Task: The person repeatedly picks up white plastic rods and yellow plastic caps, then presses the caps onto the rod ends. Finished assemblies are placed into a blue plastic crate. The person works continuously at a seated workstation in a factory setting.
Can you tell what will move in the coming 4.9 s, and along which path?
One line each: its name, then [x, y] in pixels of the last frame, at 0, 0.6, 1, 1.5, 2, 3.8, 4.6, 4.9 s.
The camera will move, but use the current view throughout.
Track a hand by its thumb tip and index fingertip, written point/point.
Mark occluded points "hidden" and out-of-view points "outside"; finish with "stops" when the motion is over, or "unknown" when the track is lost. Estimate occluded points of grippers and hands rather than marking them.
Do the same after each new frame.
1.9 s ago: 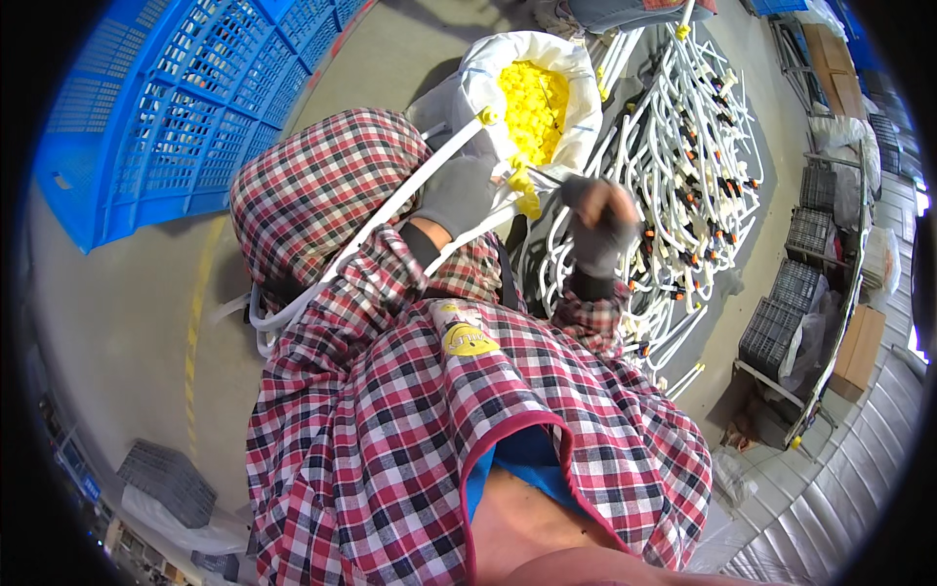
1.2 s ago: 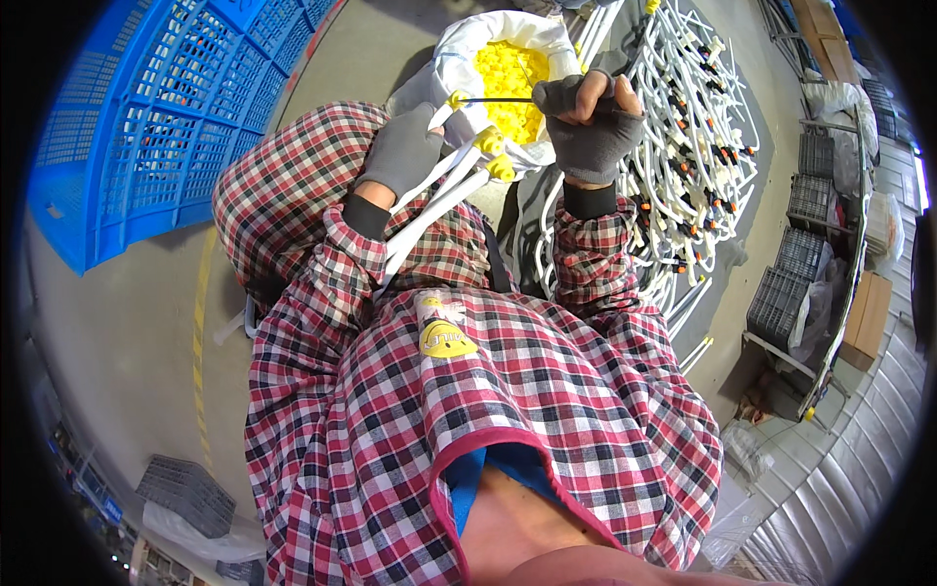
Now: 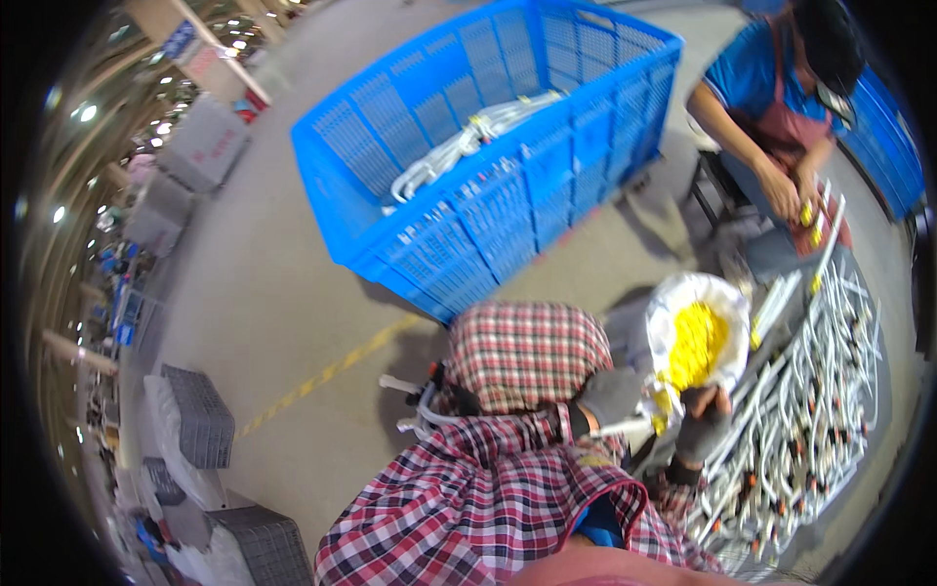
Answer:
bundle of bent white rods: [600, 426] [615, 429] [547, 432] [524, 450] [509, 445] [329, 71] [424, 354] [393, 431]
bundle of bent white rods: hidden hidden hidden hidden hidden [543, 406] [626, 408] [642, 420]
left hand: [648, 407]/[638, 379] [653, 381]/[653, 369] [531, 418]/[538, 399] [426, 470]/[425, 471] [436, 464]/[437, 460] [75, 379]/[108, 224] [403, 311]/[403, 351] [478, 302]/[463, 296]
right hand: [727, 391]/[702, 414] [750, 375]/[735, 384] [701, 389]/[702, 387] [556, 424]/[536, 401] [552, 443]/[539, 408] [439, 334]/[448, 276] [466, 453]/[465, 436] [483, 459]/[480, 444]

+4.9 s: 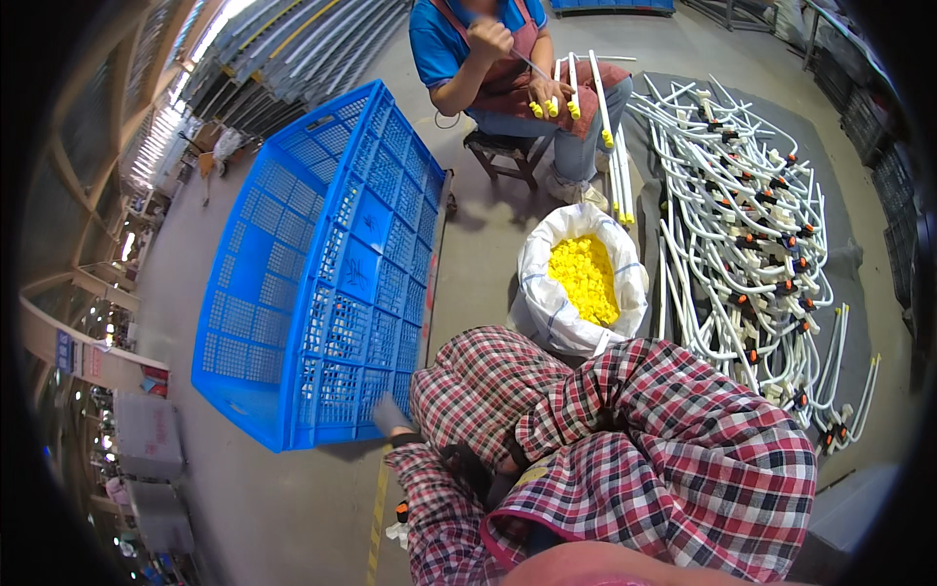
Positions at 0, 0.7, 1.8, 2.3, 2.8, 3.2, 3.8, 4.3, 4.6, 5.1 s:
bundle of bent white rods: [576, 361] [622, 351] [500, 433] [501, 436] [499, 423] [530, 428] [535, 401] [519, 408] [520, 386] [533, 397]
yellow plastic cap: hidden hidden hidden hidden hidden hidden hidden hidden [606, 252] [553, 288]
left hand: [383, 391]/[373, 396] [280, 396]/[269, 405] [479, 415]/[481, 393] [482, 419]/[490, 400] [470, 413]/[457, 397] [488, 414]/[482, 393] [508, 381]/[499, 368] [504, 375]/[487, 357] [521, 344]/[509, 329] [523, 343]/[510, 328]
right hand: [479, 491]/[471, 483] [506, 460]/[502, 456] [560, 384]/[554, 376] [530, 395]/[512, 370] [511, 418]/[506, 409] [558, 368]/[551, 352] [562, 251]/[565, 241] [601, 229]/[598, 229] [600, 230]/[589, 239] [557, 292]/[544, 284]

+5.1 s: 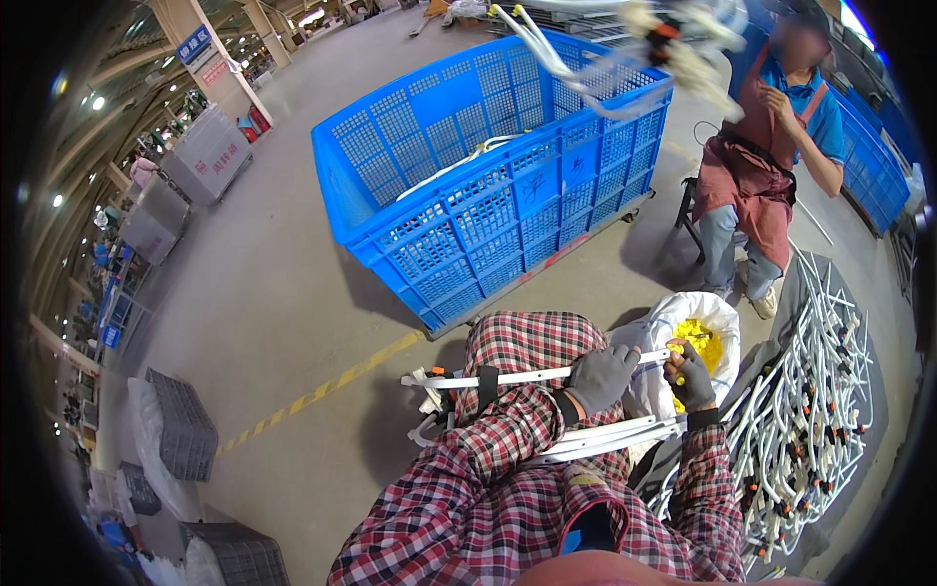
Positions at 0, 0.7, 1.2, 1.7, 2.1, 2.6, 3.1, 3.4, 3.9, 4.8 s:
bundle of bent white rods: [578, 422] [584, 428] [585, 433] [590, 433] [598, 428] [613, 422] [588, 409] [579, 399] [581, 406] [610, 405]
yellow plastic cap: [675, 349] [671, 353] [668, 356] [663, 353] [665, 351] [660, 345] [648, 353] [636, 326] [644, 338] [663, 340]
yellow plastic cap: hidden hidden hidden hidden hidden [648, 336] [662, 369] [640, 367] [645, 368] [655, 377]
left hand: [632, 367]/[631, 350] [627, 368]/[627, 349] [628, 364]/[627, 344] [626, 368]/[625, 350] [634, 368]/[619, 360] [625, 401]/[636, 375] [601, 395]/[610, 380] [599, 378]/[603, 366] [608, 384]/[608, 380] [631, 396]/[631, 388]
right hand: [676, 353]/[670, 342] [680, 342]/[677, 343] [663, 364]/[665, 347] [667, 363]/[665, 354] [646, 299]/[631, 326] [648, 323]/[636, 327] [659, 377]/[652, 368] [650, 375]/[634, 359] [650, 374]/[636, 359] [645, 338]/[635, 334]

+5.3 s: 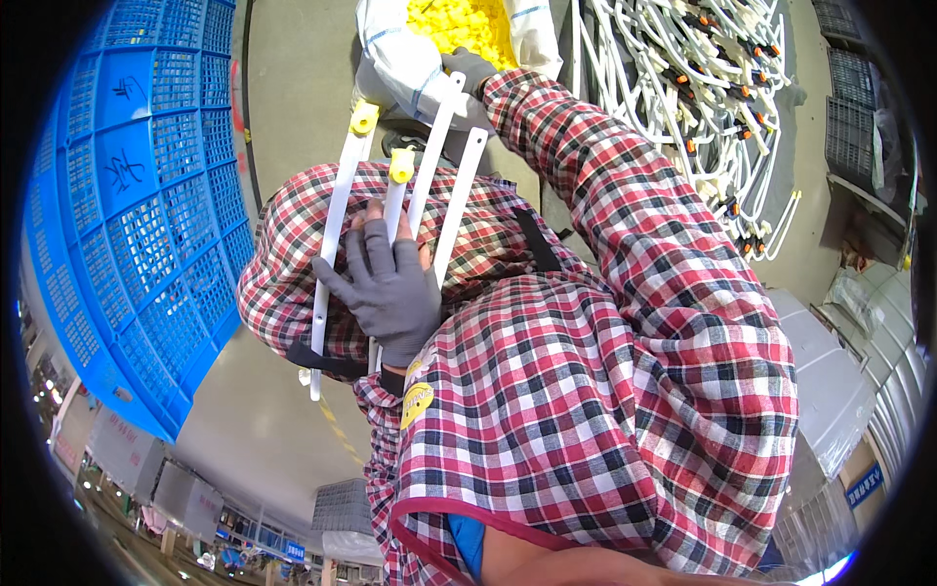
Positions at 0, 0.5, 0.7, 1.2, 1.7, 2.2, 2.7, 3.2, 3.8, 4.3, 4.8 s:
bundle of bent white rods: [388, 234] [374, 235] [371, 231] [369, 235] [380, 234] [389, 226] [418, 210] [361, 216] [341, 220] [345, 221] [359, 220]
yellow plastic cap: [365, 117] [353, 121] [349, 124] [350, 129] [361, 127] [374, 127] [418, 111] [324, 105] [317, 111] [323, 110] [342, 115]
yellow plastic cap: [401, 164] [381, 162] [377, 164] [378, 166] [390, 168] [396, 167] [437, 158] [349, 152] [342, 142] [348, 142] [360, 149]
yellow plastic cap: hidden hidden [470, 70] [434, 73] [446, 82] [450, 90] [500, 70] [399, 56] [390, 68] [396, 69] [404, 77]
yellow plastic cap: hidden hidden hidden hidden hidden hidden hidden hidden [430, 99] [446, 103] [449, 111]
left hand: [420, 237]/[403, 205] [404, 227]/[386, 199] [401, 228]/[381, 201] [396, 224]/[379, 204] [403, 227]/[387, 206] [409, 217]/[394, 205] [434, 204]/[421, 184] [400, 195]/[392, 189] [411, 209]/[393, 192] [418, 210]/[400, 193] [432, 213]/[408, 197]
right hand: [443, 83]/[439, 64] [448, 79]/[445, 77] [475, 61]/[461, 63] [431, 71]/[415, 72] [420, 75]/[429, 90] [385, 90]/[408, 116] [473, 5]/outside [482, 26]/[477, 22] [446, 80]/[412, 111] [440, 85]/[422, 111] [402, 113]/[393, 131]

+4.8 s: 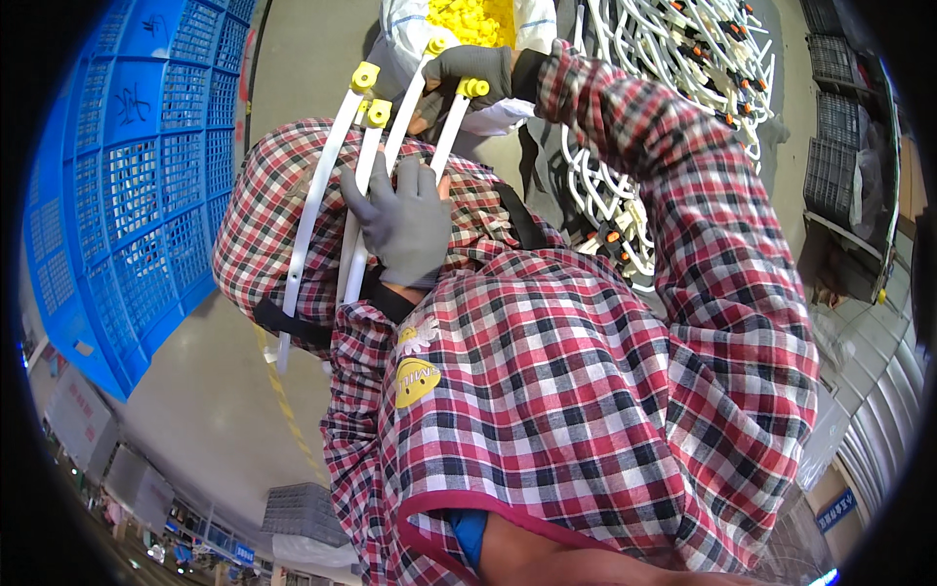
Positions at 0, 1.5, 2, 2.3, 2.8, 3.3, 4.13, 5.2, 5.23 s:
bundle of bent white rods: [366, 183] [367, 167] [363, 178] [365, 177] [366, 181] [375, 188] [360, 202] [372, 203] [371, 203]
thin black screwdriver: hidden [561, 24] [525, 60] [521, 64] [493, 94] [490, 90] [504, 31] [471, 24] [470, 25]
yellow plastic cap: [365, 76] [364, 69] [367, 69] [372, 70] [376, 72] [399, 81] [366, 76] [381, 65] [379, 64]
yellow plastic cap: [378, 113] [379, 103] [379, 103] [383, 104] [387, 106] [398, 107] [376, 109] [386, 101] [384, 101]
yellow plastic cap: [435, 47] [441, 37] [434, 41] [438, 40] [440, 40] [449, 45] [443, 49] [418, 39] [418, 38]
left hand: [440, 186]/[418, 168] [445, 166]/[426, 156] [434, 165]/[419, 154] [436, 172]/[423, 155] [436, 172]/[426, 162] [435, 168]/[422, 157] [392, 191]/[371, 161] [397, 154]/[377, 149] [398, 154]/[377, 148]
right hand: [425, 82]/[413, 99] [617, 8]/[598, 6] outside/[616, 30] [670, 6]/[613, 48] [625, 60]/[552, 103] [588, 56]/[549, 101] outside/[599, 36] outside/[540, 28] outside/[540, 26]

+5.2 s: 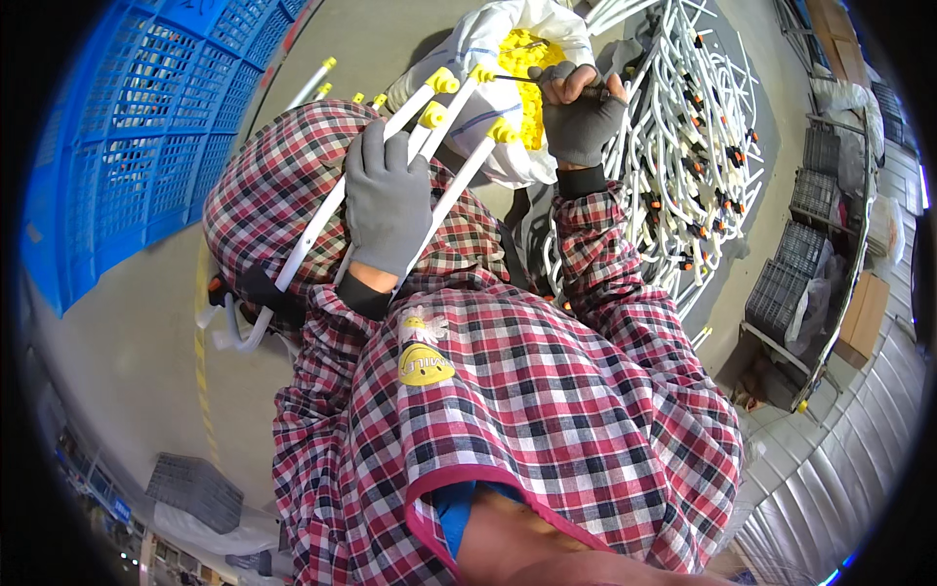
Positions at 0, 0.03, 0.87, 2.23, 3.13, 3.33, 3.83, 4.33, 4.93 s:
bundle of bent white rods: [384, 198] [383, 197] [381, 199] [395, 190] [406, 195] [406, 199] [407, 195] [379, 220] [386, 203]
thin black screwdriver: [524, 79] [523, 79] [481, 117] hidden [473, 111] [505, 91] [499, 85] hidden hidden
yellow plastic cap: [432, 114] [431, 113] [431, 111] [449, 114] [455, 122] [456, 123] [456, 123] hidden hidden
yellow plastic cap: [482, 75] [482, 74] [500, 89] [504, 97] [508, 97] [509, 98] [509, 98] hidden hidden
left hand: [423, 164]/[407, 152] [423, 164]/[407, 151] [426, 163]/[418, 144] [435, 154]/[437, 137] [425, 117]/[412, 106] [427, 117]/[413, 109] [428, 118]/[413, 110] [432, 128]/[421, 125] [453, 122]/[440, 116]
right hand: [621, 84]/[578, 105] [619, 81]/[579, 104] [631, 112]/[583, 166] [786, 343]/[698, 319] [570, 80]/[538, 131] [647, 94]/[598, 139] [644, 81]/[595, 129] [571, 70]/[551, 106] [562, 74]/[540, 110]

